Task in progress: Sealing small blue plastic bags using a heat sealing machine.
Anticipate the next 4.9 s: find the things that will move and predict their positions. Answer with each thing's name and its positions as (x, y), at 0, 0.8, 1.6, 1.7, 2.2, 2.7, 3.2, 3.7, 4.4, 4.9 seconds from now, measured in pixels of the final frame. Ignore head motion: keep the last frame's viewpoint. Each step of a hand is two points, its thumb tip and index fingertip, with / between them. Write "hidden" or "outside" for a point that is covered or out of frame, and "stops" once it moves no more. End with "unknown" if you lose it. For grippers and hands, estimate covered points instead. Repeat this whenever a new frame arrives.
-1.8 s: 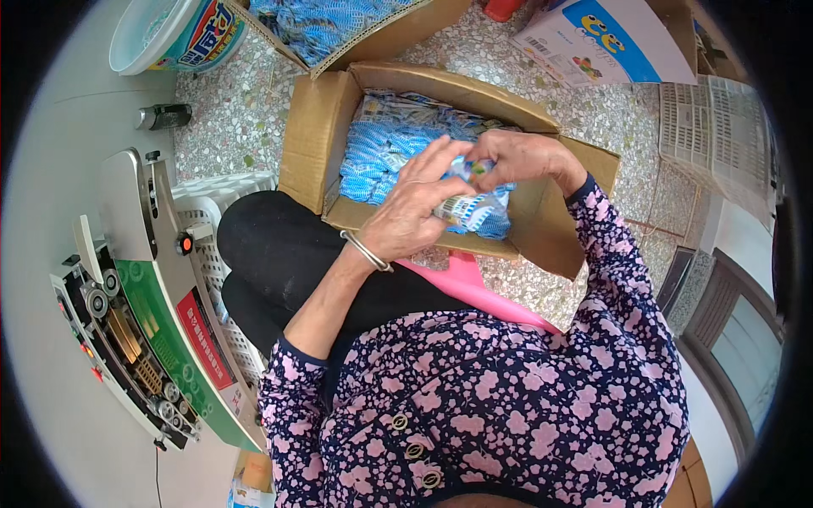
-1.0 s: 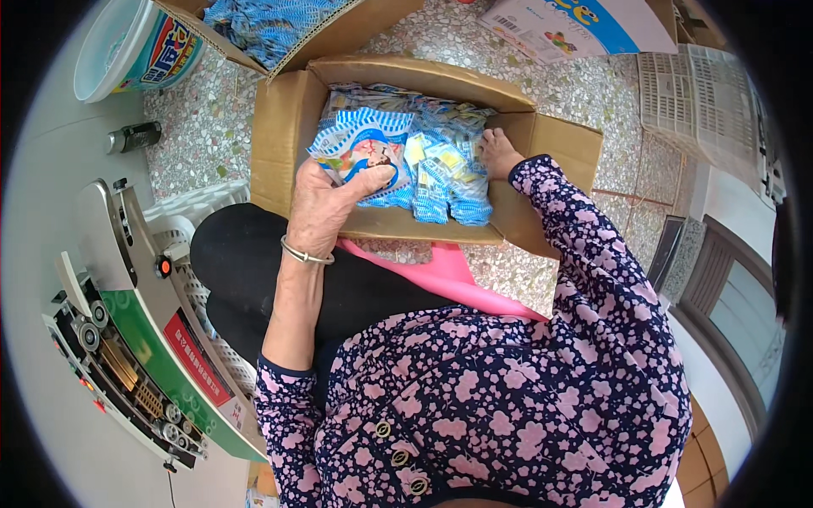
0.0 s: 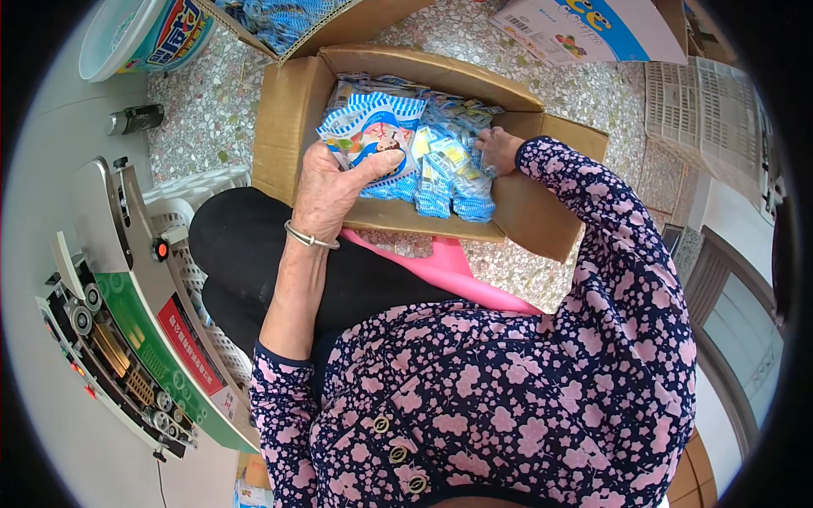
stack of blue printed plastic bags: (373, 132) (378, 128) (374, 128) (383, 123) (394, 127) (351, 119) (326, 116) (337, 113) (401, 140) (326, 122)
left hand: (399, 157)/(392, 132) (403, 151)/(398, 132) (402, 148)/(396, 128) (406, 146)/(400, 126) (409, 148)/(404, 126) (383, 141)/(357, 100) (358, 126)/(342, 101) (364, 127)/(349, 101) (418, 160)/(416, 132) (351, 122)/(339, 100)
right hand: (499, 172)/(495, 158) (489, 158)/(484, 151) (489, 160)/(490, 156) (490, 157)/(489, 154) (434, 109)/(412, 111) (404, 94)/(384, 87) (447, 157)/(460, 143) (437, 173)/(459, 149) (422, 126)/(406, 128) (410, 151)/(427, 140)

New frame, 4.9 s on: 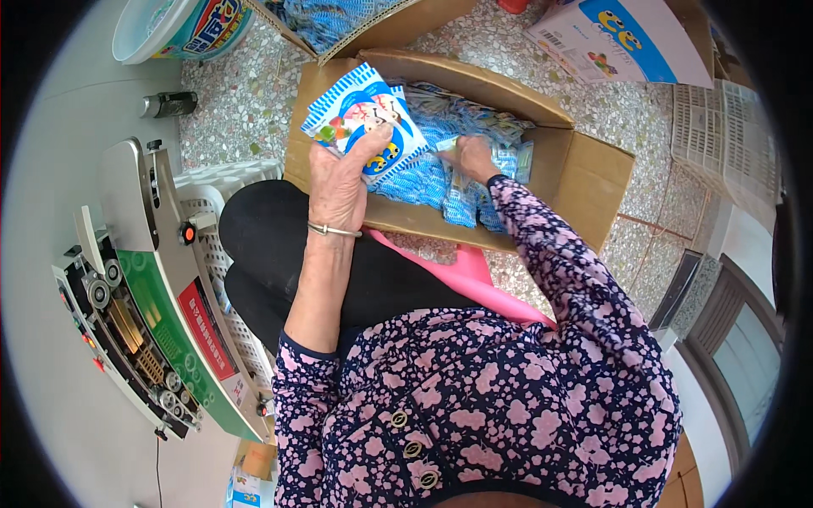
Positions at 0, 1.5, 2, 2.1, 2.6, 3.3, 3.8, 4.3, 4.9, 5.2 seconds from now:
stack of blue printed plastic bags: (365, 124) (443, 168) (417, 149) (412, 144) (413, 147) (393, 131) (396, 134) (396, 128) (398, 130) (420, 138)
left hand: (390, 126)/(378, 103) (450, 194)/(452, 160) (433, 168)/(422, 128) (431, 162)/(419, 128) (433, 165)/(429, 144) (418, 145)/(414, 123) (423, 142)/(416, 122) (419, 138)/(413, 118) (422, 137)/(418, 114) (441, 154)/(438, 129)
right hand: (440, 158)/(458, 148) (447, 124)/(446, 137) (438, 120)/(424, 128) (446, 108)/(428, 117) (467, 109)/(470, 139) (499, 204)/(495, 183) (503, 190)/(503, 191) (513, 192)/(505, 184) (517, 179)/(517, 172) (486, 141)/(475, 141)

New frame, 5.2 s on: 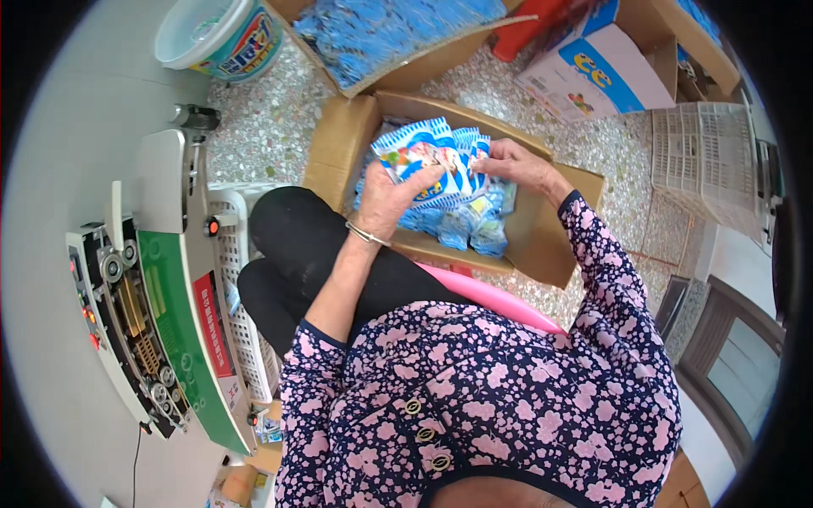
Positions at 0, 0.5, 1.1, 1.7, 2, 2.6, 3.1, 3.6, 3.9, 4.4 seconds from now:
stack of blue printed plastic bags: (426, 161) (328, 139) (148, 168) (156, 158) (160, 157) (159, 164) (144, 189) (171, 213) (175, 226) (173, 242)
left hand: (442, 168)/(440, 151) (353, 150)/(277, 110) (172, 173)/(106, 184) (182, 168)/(131, 161) (183, 174)/(131, 165) (185, 178)/(143, 162) (153, 200)/(145, 173) (175, 223)/(166, 201) (178, 240)/(168, 218) (181, 245)/(171, 225)
right hand: (478, 168)/(469, 168) (355, 117)/(328, 116) (180, 163)/(148, 141) (188, 168)/(152, 145) (190, 168)/(161, 139) (190, 166)/(167, 144) (166, 182)/(155, 164) (185, 198)/(180, 181) (182, 188)/(190, 186) (188, 203)/(191, 195)

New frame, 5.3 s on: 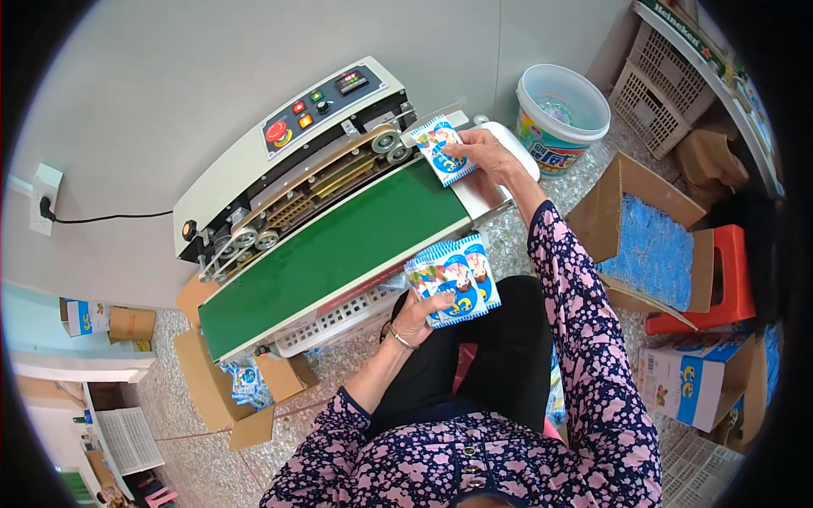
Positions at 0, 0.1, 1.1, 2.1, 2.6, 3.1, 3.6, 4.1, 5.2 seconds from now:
stack of blue printed plastic bags: (452, 279) (455, 280) (426, 235) (392, 227) (403, 245) (403, 251) (396, 261) (430, 295) (438, 274)
small blue printed plastic bag: (442, 150) (438, 149) (342, 205) (342, 205) hidden hidden hidden hidden hidden
small blue printed plastic bag: hidden hidden hidden (452, 173) (431, 152) (408, 165) (337, 212) (337, 212) hidden
small blue printed plastic bag: hidden hidden hidden (434, 208) (481, 276) stops
left hand: (448, 299)/(450, 268) (450, 300)/(453, 269) (424, 252)/(422, 223) (403, 236)/(394, 207) (406, 257)/(403, 230) (404, 264)/(401, 237) (395, 274)/(395, 245) (431, 323)/(439, 280) (440, 289)/(441, 258)
right hand: (444, 147)/(440, 146) (438, 148)/(436, 148) (455, 165)/(458, 175) (472, 175)/(482, 180) (444, 151)/(449, 146) (417, 159)/(423, 156) (554, 183)/(548, 192) (494, 289)/(498, 280) (465, 292)/(468, 280)

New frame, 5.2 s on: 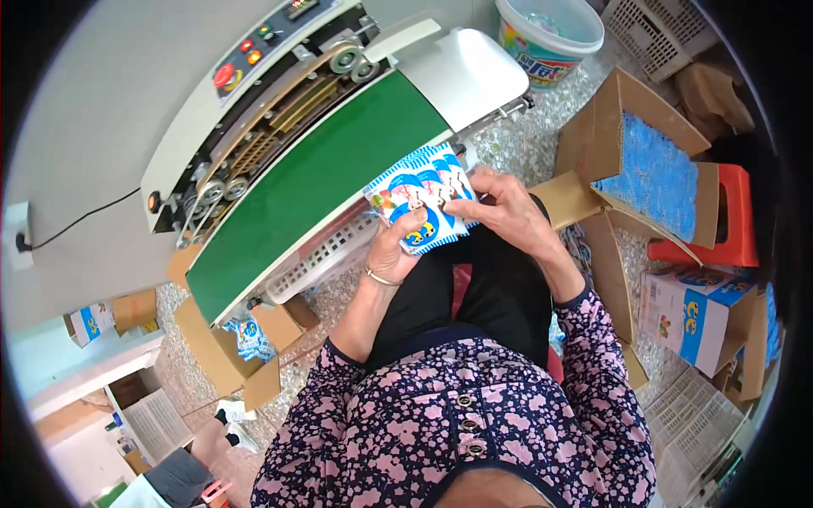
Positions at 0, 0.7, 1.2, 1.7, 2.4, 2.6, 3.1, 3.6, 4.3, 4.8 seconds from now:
stack of blue printed plastic bags: (420, 197) (396, 178) (386, 173) (382, 172) (367, 182) (369, 188) (367, 191) (367, 189) (356, 186) (358, 168)
small blue printed plastic bag: hidden hidden (415, 154) (428, 149) (446, 110) (439, 99) (428, 69) (409, 60) (321, 122) (321, 122)
left hand: (424, 213)/(423, 178) (386, 190)/(401, 156) (403, 168)/(395, 141) (399, 167)/(389, 139) (368, 186)/(360, 157) (371, 195)/(359, 163) (372, 198)/(357, 168) (371, 197)/(357, 168) (359, 193)/(349, 166) (374, 165)/(365, 139)
right hand: (453, 214)/(455, 201) (415, 203)/(435, 184) (431, 155)/(430, 156) (444, 155)/(444, 153) (452, 124)/(442, 109) (446, 109)/(439, 97) (433, 75)/(428, 67) (412, 66)/(416, 62) (353, 115)/(373, 107) (399, 140)/(406, 148)

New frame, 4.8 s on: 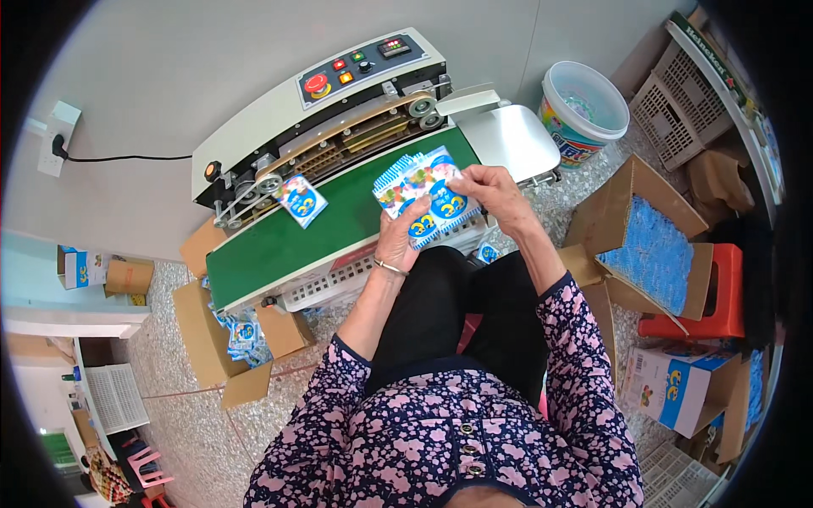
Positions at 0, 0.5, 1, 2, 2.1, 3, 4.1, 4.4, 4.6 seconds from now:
stack of blue printed plastic bags: (412, 201) (405, 192) (406, 209) (411, 186) (412, 184) (399, 181) (413, 189) (413, 182) (413, 173)
small blue printed plastic bag: (443, 188) (461, 152) (456, 115) (284, 199) (284, 199) hidden hidden hidden hidden
small blue printed plastic bag: hidden hidden hidden hidden hidden (469, 137) (406, 143) stops
left hand: (427, 201)/(422, 178) (420, 193)/(411, 176) (419, 213)/(412, 193) (421, 183)/(418, 168) (419, 180)/(417, 166) (405, 181)/(392, 163) (419, 192)/(409, 171) (417, 183)/(407, 164) (422, 174)/(410, 156)
right hand: (451, 185)/(454, 194) (469, 162)/(469, 160) (460, 120)/(459, 121) (427, 205)/(442, 174) (426, 207)/(442, 163) (478, 139)/(481, 144) (434, 139)/(439, 140) (455, 133)/(457, 142) (433, 184)/(442, 177)

